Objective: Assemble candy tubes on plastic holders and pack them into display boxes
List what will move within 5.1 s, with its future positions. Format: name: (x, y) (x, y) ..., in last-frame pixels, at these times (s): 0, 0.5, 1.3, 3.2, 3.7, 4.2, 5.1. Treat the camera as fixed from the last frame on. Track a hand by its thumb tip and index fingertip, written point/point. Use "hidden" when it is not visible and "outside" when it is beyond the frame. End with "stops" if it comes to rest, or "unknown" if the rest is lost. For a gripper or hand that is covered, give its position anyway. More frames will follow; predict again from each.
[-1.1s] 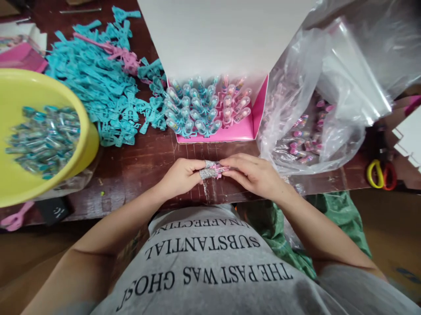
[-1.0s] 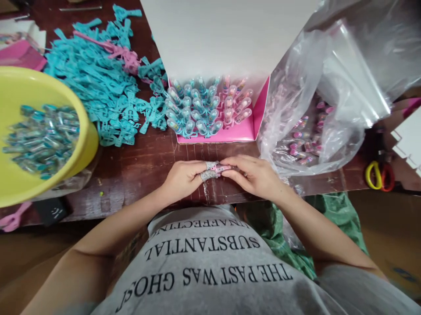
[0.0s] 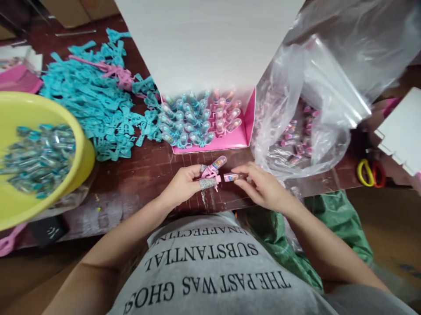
pink plastic holders: (211, 173) (200, 176) (227, 138) hidden hidden hidden hidden
clear candy tube with pink cap: (219, 163) (210, 166) (246, 137) hidden hidden hidden hidden
clear candy tube with pink cap: (232, 178) (215, 179) hidden hidden hidden hidden hidden
pink plastic holders: hidden hidden hidden hidden (135, 88) (118, 115) (225, 175)
clear candy tube with pink cap: hidden hidden hidden hidden hidden (274, 141) (234, 174)
left hand: (218, 181)/(215, 177) (206, 182)/(206, 177) (205, 164)/(201, 153) unknown
right hand: (240, 181)/(236, 172) (216, 180)/(215, 179) (244, 147)/(244, 142) (287, 145)/(285, 138) (283, 135)/(282, 125) (269, 150)/(269, 132) (235, 171)/(233, 177)

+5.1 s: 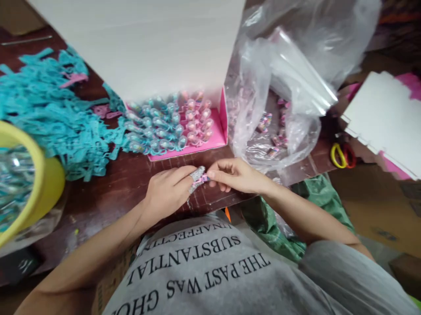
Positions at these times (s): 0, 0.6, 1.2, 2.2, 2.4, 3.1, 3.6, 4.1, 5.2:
pink plastic holders: (203, 179) (204, 173) (207, 170) (223, 93) (215, 91) (207, 98) hidden hidden hidden
clear candy tube with pink cap: (209, 178) (210, 161) (216, 159) (236, 87) (222, 84) (211, 93) hidden hidden hidden
clear candy tube with pink cap: hidden (271, 132) (223, 173) (247, 90) hidden hidden hidden hidden hidden
left hand: (190, 181)/(201, 177) (216, 181)/(210, 176) (220, 177)/(213, 173) (193, 116)/(205, 105) (187, 118)/(203, 101) (191, 120)/(196, 118) (195, 117)/(202, 111) (196, 116)/(208, 100) unknown
right hand: (208, 175)/(210, 180) (262, 137)/(263, 123) (228, 177)/(223, 170) (233, 93)/(233, 94) (223, 91)/(224, 95) (213, 100)/(222, 100) (211, 99)/(211, 97) (217, 90)/(217, 92) (260, 124)/(260, 120)

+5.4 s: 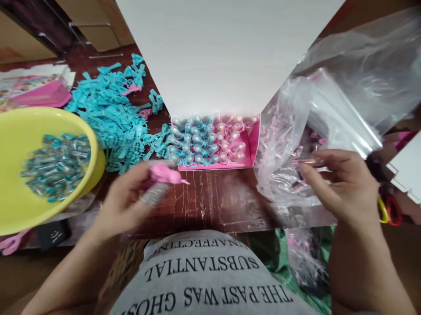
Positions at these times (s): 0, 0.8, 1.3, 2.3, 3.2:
pink plastic holders: (166, 175) (231, 200) (232, 190) (239, 193) (287, 149)
clear candy tube with pink cap: (310, 163) (241, 197) (240, 187) (246, 180) (325, 154)
left hand: (154, 174)/(162, 163) (227, 196)/(233, 202) (230, 194)/(233, 191) (247, 201)/(242, 197) (248, 159)/(244, 153)
right hand: (306, 164)/(311, 147) (242, 203)/(236, 194) (298, 156)/(288, 154) (263, 204)/(252, 194) (289, 162)/(281, 148)

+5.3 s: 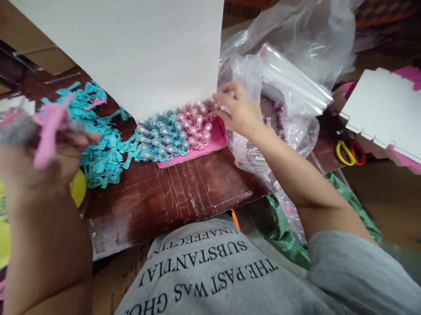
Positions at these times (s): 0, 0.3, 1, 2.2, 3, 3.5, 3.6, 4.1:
pink plastic holders: hidden (172, 188) (207, 180) (194, 180) (203, 181) (203, 179) (206, 179) (237, 124)
clear candy tube with pink cap: hidden hidden (214, 175) (202, 170) (208, 170) (211, 166) (215, 167) (258, 120)
right hand: (216, 111)/(214, 104) (270, 108)/(272, 103) (215, 180)/(205, 177) (265, 154)/(259, 146) (217, 185)/(212, 179) (233, 177)/(219, 169) (229, 181)/(215, 175) (241, 130)/(236, 123)

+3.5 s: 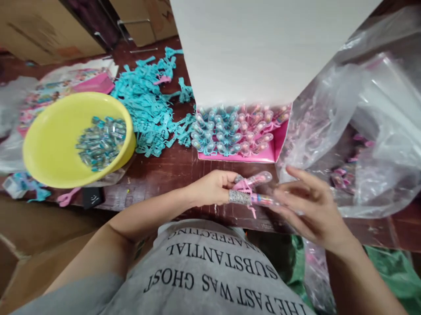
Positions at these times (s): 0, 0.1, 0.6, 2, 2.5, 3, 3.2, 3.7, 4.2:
pink plastic holders: (246, 189) (251, 191) (323, 146) hidden hidden hidden hidden hidden hidden
clear candy tube with pink cap: (260, 179) (265, 182) (361, 152) hidden hidden hidden hidden hidden hidden
pink plastic holders: (162, 80) (162, 80) (162, 80) hidden hidden (200, 156) (238, 185) (259, 200) (251, 188)
clear candy tube with pink cap: hidden hidden hidden hidden hidden (344, 170) (342, 167) (274, 200) (268, 190)
left hand: (250, 202)/(247, 194) (250, 205)/(250, 198) (266, 159)/(256, 150) (170, 65)/(160, 57) unknown
right hand: (280, 201)/(280, 191) (275, 203)/(272, 195) (326, 155)/(318, 143) (265, 131)/(262, 129) (328, 129)/(327, 120) (343, 166)/(337, 163) (341, 173)/(340, 164) (276, 205)/(272, 193) (309, 184)/(288, 179)

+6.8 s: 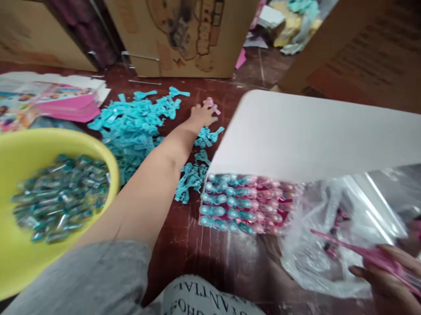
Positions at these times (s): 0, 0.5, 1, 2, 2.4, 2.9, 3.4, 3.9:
pink plastic holders: hidden (294, 224) (286, 215) (278, 213) (289, 215) stops
clear candy tube with pink cap: hidden (306, 225) (293, 210) (281, 208) (293, 209) stops
pink plastic holders: hidden hidden (181, 246) (240, 250) (237, 257) (248, 275) (254, 284) (262, 284)
clear candy tube with pink cap: hidden hidden hidden hidden hidden hidden (330, 254) (274, 291)

